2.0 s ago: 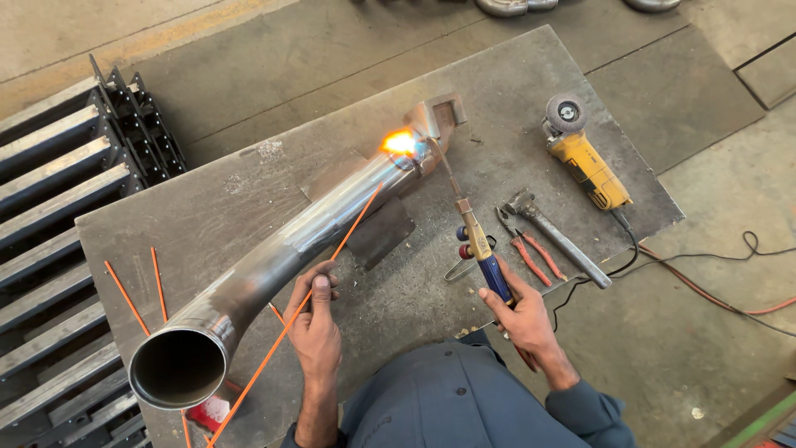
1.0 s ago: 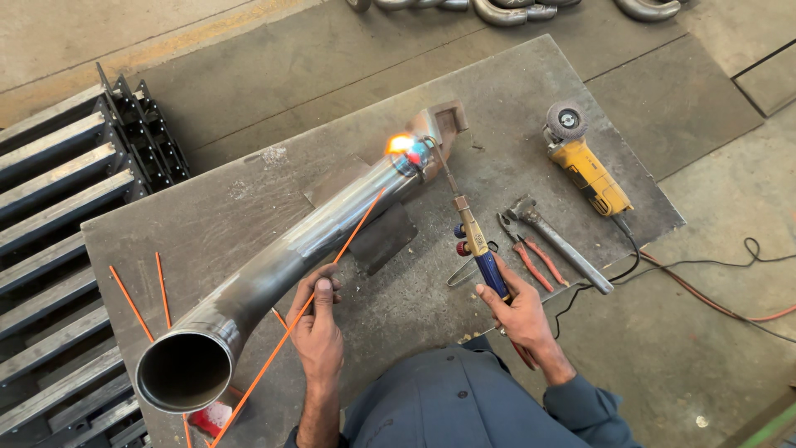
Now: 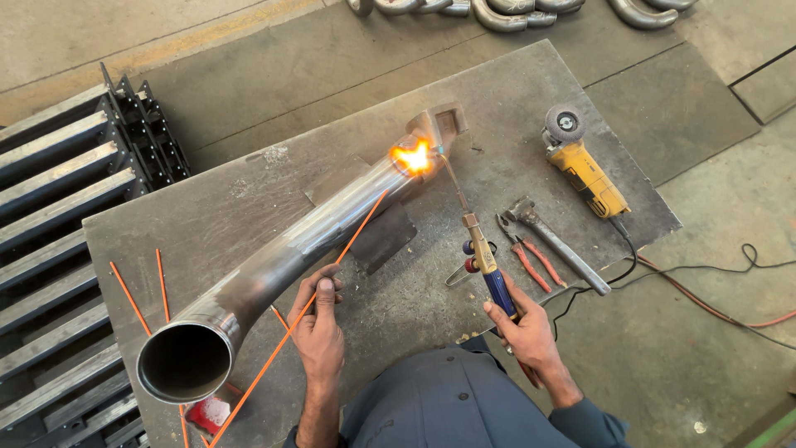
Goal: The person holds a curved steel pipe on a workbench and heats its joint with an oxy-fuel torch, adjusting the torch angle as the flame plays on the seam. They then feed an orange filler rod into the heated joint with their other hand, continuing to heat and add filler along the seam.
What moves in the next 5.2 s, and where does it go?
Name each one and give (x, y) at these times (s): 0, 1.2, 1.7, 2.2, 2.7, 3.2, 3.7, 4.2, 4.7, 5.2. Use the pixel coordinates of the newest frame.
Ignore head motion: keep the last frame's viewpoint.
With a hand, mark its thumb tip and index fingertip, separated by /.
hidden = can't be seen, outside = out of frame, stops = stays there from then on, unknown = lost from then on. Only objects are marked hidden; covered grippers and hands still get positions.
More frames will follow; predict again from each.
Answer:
gas torch with blue handle: (480, 245) (484, 247) (479, 238) (473, 230) (481, 242) (480, 241) (470, 228) (475, 233) (483, 245) (475, 235)
right hand: (487, 308)/(499, 271) (490, 310)/(502, 274) (485, 300)/(498, 264) (479, 291)/(492, 255) (488, 306)/(502, 270) (487, 304)/(499, 269) (477, 291)/(490, 255) (483, 298)/(496, 261) (490, 308)/(504, 272) (481, 298)/(494, 261)

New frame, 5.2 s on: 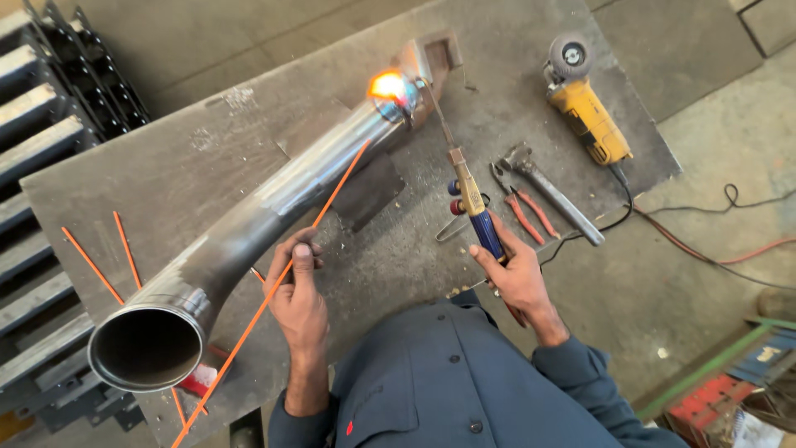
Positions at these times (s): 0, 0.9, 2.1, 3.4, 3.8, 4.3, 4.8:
gas torch with blue handle: (468, 185) (473, 202) (473, 192) (472, 205) stops
long orange filler rod: (271, 294) (252, 261) (278, 228) (281, 238) stops
left hand: (301, 247)/(312, 233) (297, 206)/(295, 199) (307, 194)/(303, 194) (323, 195)/(315, 195) stops
right hand: (472, 252)/(486, 213) (478, 266)/(490, 227) (479, 257)/(488, 221) (478, 267)/(489, 231) stops

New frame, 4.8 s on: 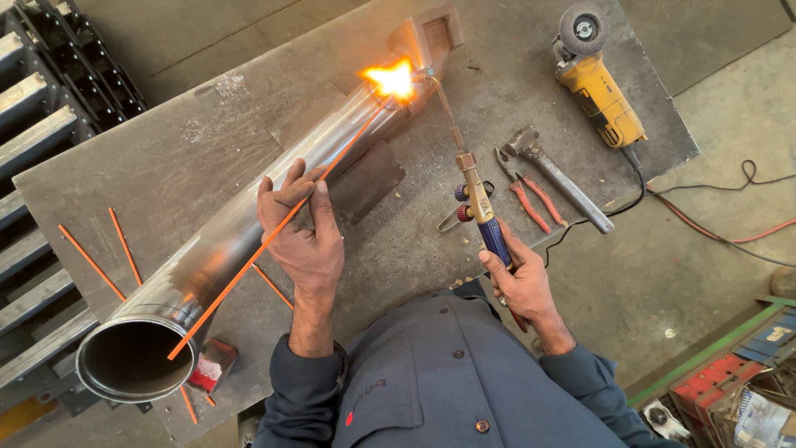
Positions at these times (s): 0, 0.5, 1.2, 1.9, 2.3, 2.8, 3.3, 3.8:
long orange filler rod: (277, 229) (279, 227) (281, 225) (284, 220) (292, 216) (290, 222) (290, 228) (294, 220)

